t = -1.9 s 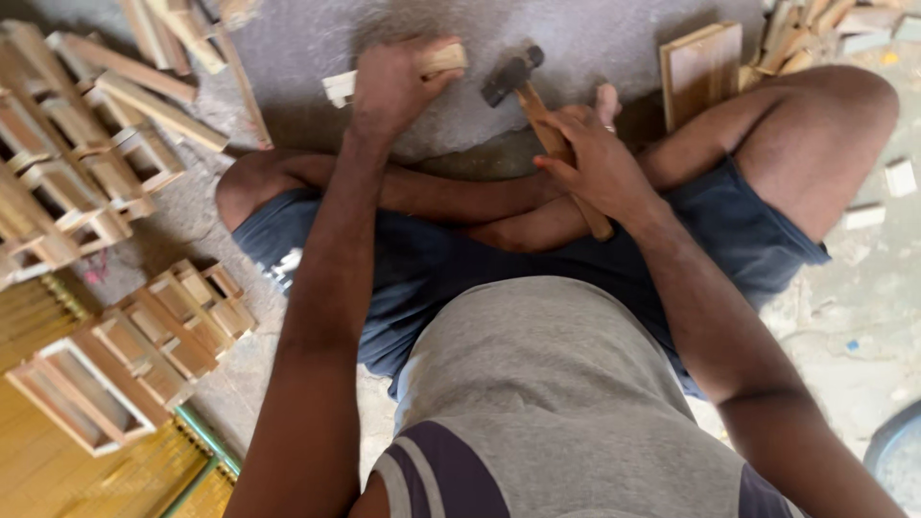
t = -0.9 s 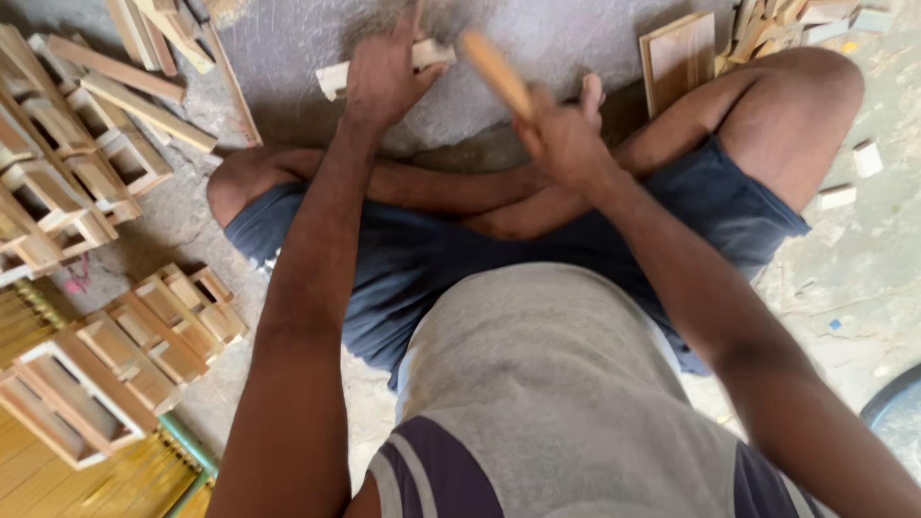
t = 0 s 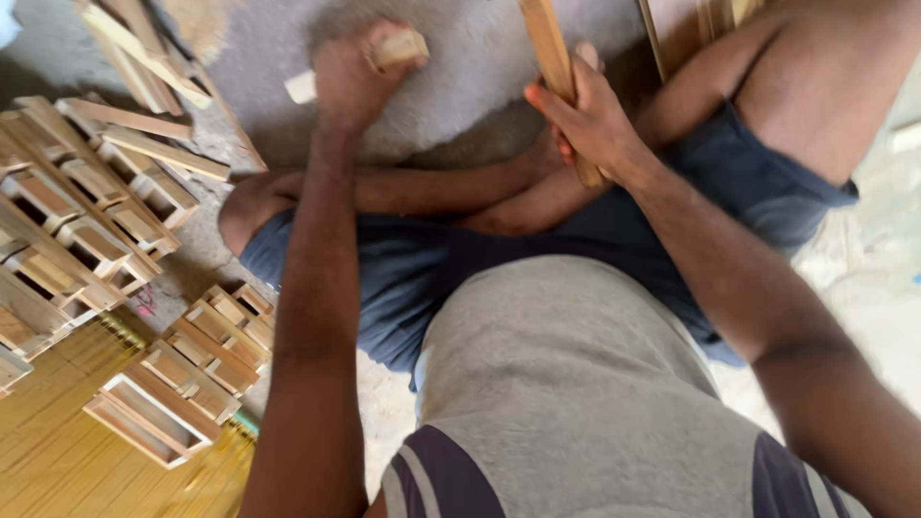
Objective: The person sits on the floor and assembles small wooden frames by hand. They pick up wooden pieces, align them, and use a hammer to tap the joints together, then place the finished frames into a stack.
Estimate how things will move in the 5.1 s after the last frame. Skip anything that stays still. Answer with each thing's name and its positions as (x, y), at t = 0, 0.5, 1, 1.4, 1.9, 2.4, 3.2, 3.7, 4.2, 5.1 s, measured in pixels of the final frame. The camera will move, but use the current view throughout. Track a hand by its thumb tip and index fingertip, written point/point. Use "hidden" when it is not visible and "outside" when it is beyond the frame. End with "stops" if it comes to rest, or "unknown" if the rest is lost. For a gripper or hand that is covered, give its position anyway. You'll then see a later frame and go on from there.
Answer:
hammer with wooden handle: (551, 55) (674, 73) (500, 56) (490, 107) (477, 132) (512, 131) stops
small rectangular wooden frame: (360, 66) (358, 71) (220, 147) (118, 423) (133, 443) (141, 459) stops
pale yellow wooden slat: (167, 154) (167, 154) (167, 154) (167, 154) (167, 154) (167, 154) (149, 136) (264, 103) (281, 101) (282, 76)
left hand: (429, 60)/(407, 28) (425, 65)/(404, 39) (213, 104)/(195, 90) (116, 409)/(97, 417) (146, 463)/(115, 480) (175, 218)/(171, 217) (129, 144)/(135, 119) (206, 66)/(236, 48) (217, 60)/(241, 28) (213, 46)/(242, 26)
right hand: (531, 93)/(546, 89) (560, 142)/(566, 91) (513, 127)/(531, 115) (502, 148)/(529, 129) (495, 165)/(516, 148) (544, 132)/(551, 113) (826, 9)/outside unknown

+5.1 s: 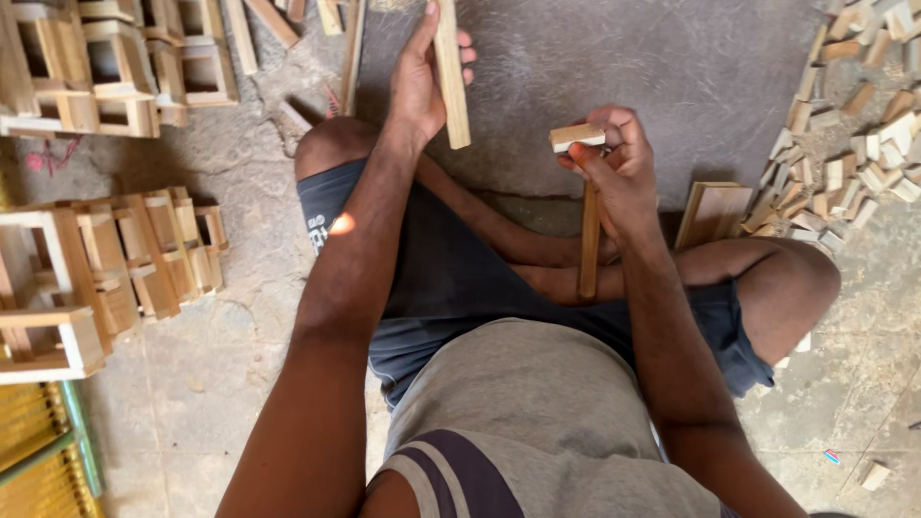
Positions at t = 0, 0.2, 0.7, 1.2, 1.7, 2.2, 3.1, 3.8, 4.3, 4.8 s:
hammer with wooden handle: (590, 223) (590, 223) (590, 223) (590, 223) (590, 223) (590, 223) (617, 209) (637, 206) stops
pale yellow wooden slat: (452, 69) (451, 69) (445, 80) (457, 95) (466, 102) (462, 107) (470, 110) (508, 116) (518, 115) (460, 42)
small wooden block: (577, 137) (556, 123) (551, 117) (527, 114) (520, 114) (511, 116) (449, 34) (476, 63) (483, 70) (463, 97)
small wooden block: hidden hidden hidden hidden hidden hidden hidden hidden (804, 117) (555, 78)
left hand: (427, 11)/(449, 13) (429, 16)/(448, 11) (434, 19)/(440, 19) (513, 105)/(510, 71) (517, 125)/(525, 94) (515, 126)/(520, 98) (452, 75)/(452, 43) (474, 76)/(456, 75) (544, 137)/(558, 119) (475, 5)/outside
right hand: (578, 144)/(590, 117) (567, 124)/(563, 114) (542, 140)/(553, 97) (524, 128)/(530, 102) (516, 129)/(521, 104) (579, 169)/(625, 137) (629, 252)/(620, 250) (900, 142)/outside (830, 145)/(796, 130) (547, 99)/(552, 73)

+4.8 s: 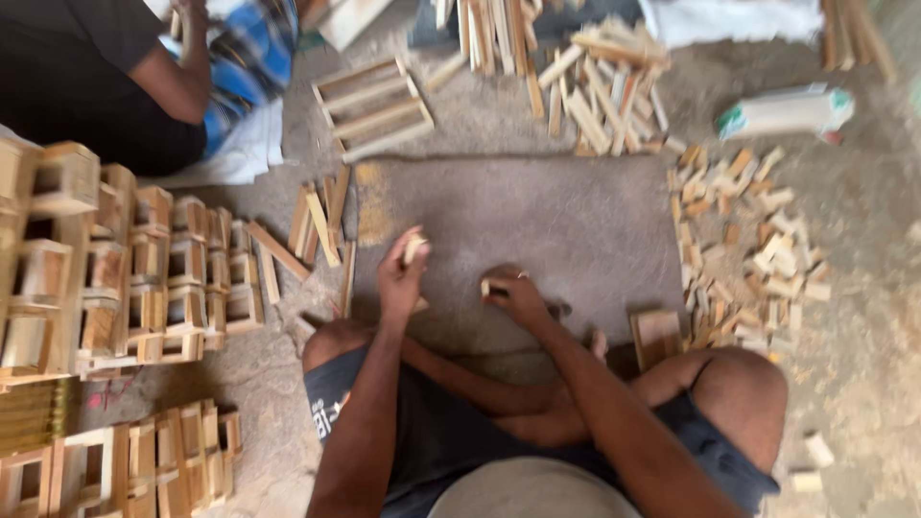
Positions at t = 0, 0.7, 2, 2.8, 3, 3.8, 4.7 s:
hammer with wooden handle: (558, 353) (558, 353) (541, 355) (543, 383) (547, 379) (547, 379) (714, 402)
pale yellow wooden slat: (413, 270) (426, 301) (456, 284) (455, 304) (455, 304) (459, 296) (443, 303)
reddish wooden slat: (279, 250) (279, 250) (279, 250) hidden hidden (474, 280) (451, 291)
small wooden block: (419, 304) (395, 299) hidden (409, 303) (409, 303) (412, 291) (395, 298)
small wooden block: (488, 288) (462, 307) (475, 284) (499, 303) (499, 303) (504, 295) (489, 301)
left hand: (420, 249)/(412, 228) (468, 310)/(466, 289) (467, 291)/(464, 268) (248, 240)/(239, 249) (290, 224)/(291, 235) (503, 294)/(500, 272) (485, 307)/(480, 264)
right hand: (483, 301)/(483, 284) (467, 311)/(470, 298) (544, 386)/(552, 390) (529, 392)/(539, 393) (542, 360)/(550, 348) (563, 382)/(570, 369) (606, 393)/(615, 361)

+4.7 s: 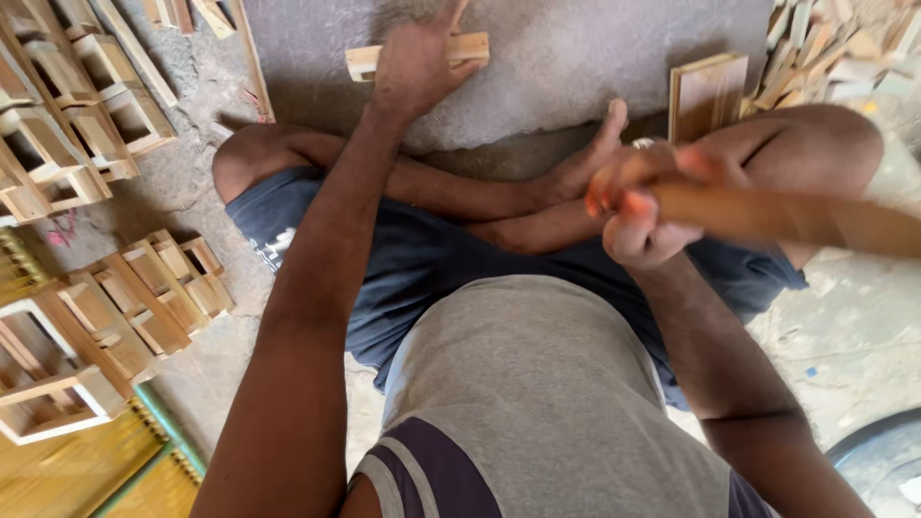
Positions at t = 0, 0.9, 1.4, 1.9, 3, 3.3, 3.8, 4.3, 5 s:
hammer with wooden handle: (806, 219) (560, 111) (525, 103) (517, 96) (585, 88) stops
pale yellow wooden slat: (417, 68) (399, 62) (404, 59) (396, 60) (398, 64) (432, 48) (417, 20) (397, 22) (378, 25)
reddish wooden slat: (417, 52) (401, 51) (405, 52) (397, 54) (397, 56) (431, 38) (417, 12) (395, 12) (375, 16)
left hand: (479, 64)/outside (458, 72)/(447, 23) (474, 61)/(467, 34) (472, 72)/(462, 33) (379, 48)/(404, 36) (413, 28)/(443, 29) outside (365, 5)/outside (344, 9)/(391, 4)
right hand: (635, 205)/(658, 158) (560, 157)/(572, 165) (535, 158)/(540, 160) (567, 141)/(569, 119) (539, 258)/(528, 219) (562, 255)/(555, 230) (575, 253)/(566, 229) (578, 276)/(558, 258) (567, 256)/(553, 246)

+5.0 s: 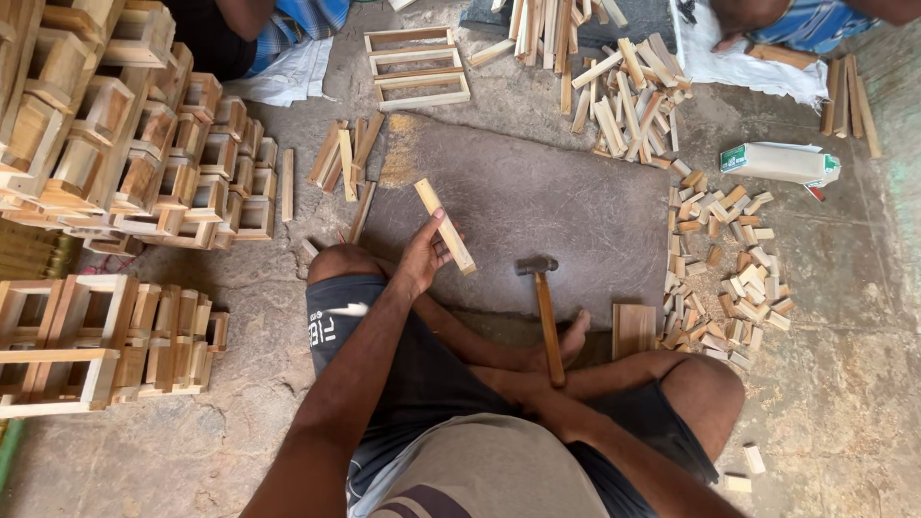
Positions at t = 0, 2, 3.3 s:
pale yellow wooden slat: (445, 229) outside hidden
reddish wooden slat: (445, 224) outside hidden
left hand: (436, 213)/(453, 224) outside (356, 222)/(335, 212)
right hand: (519, 419)/(508, 411) (502, 321)/(502, 311) (670, 352)/(681, 350)

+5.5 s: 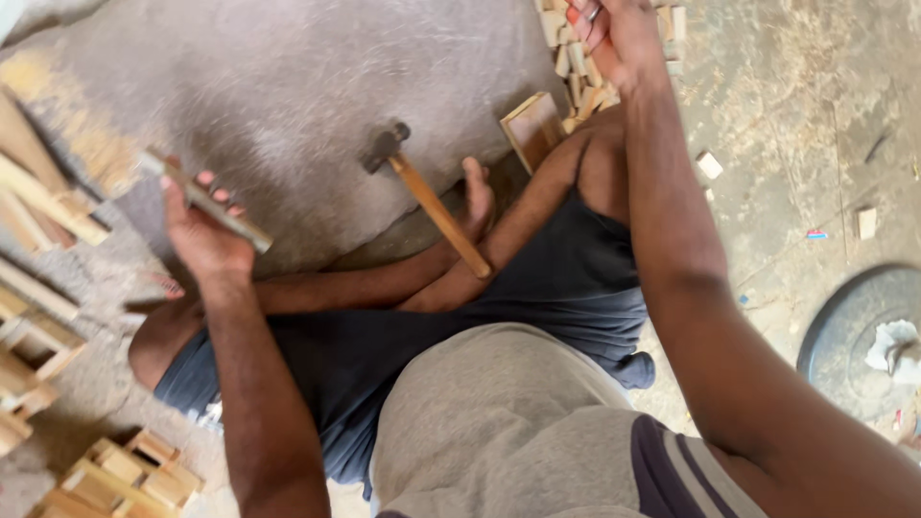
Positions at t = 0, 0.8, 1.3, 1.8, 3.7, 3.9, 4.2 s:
greyish wooden slat: (206, 200) (241, 197) (237, 197) (253, 204) (282, 211) (279, 219) (181, 180)
small wooden block: hidden (301, 198) (294, 172) (304, 179) (215, 189) (215, 189) (245, 205)
small pale wooden block: hidden hidden hidden hidden hidden (539, 49) (372, 123)
left hand: (156, 181)/(167, 156) (175, 171)/(183, 170) (281, 177)/(260, 180) (304, 185)/(278, 181) (243, 193)/(214, 173) (301, 231)/(303, 202) (159, 185)/(153, 164)

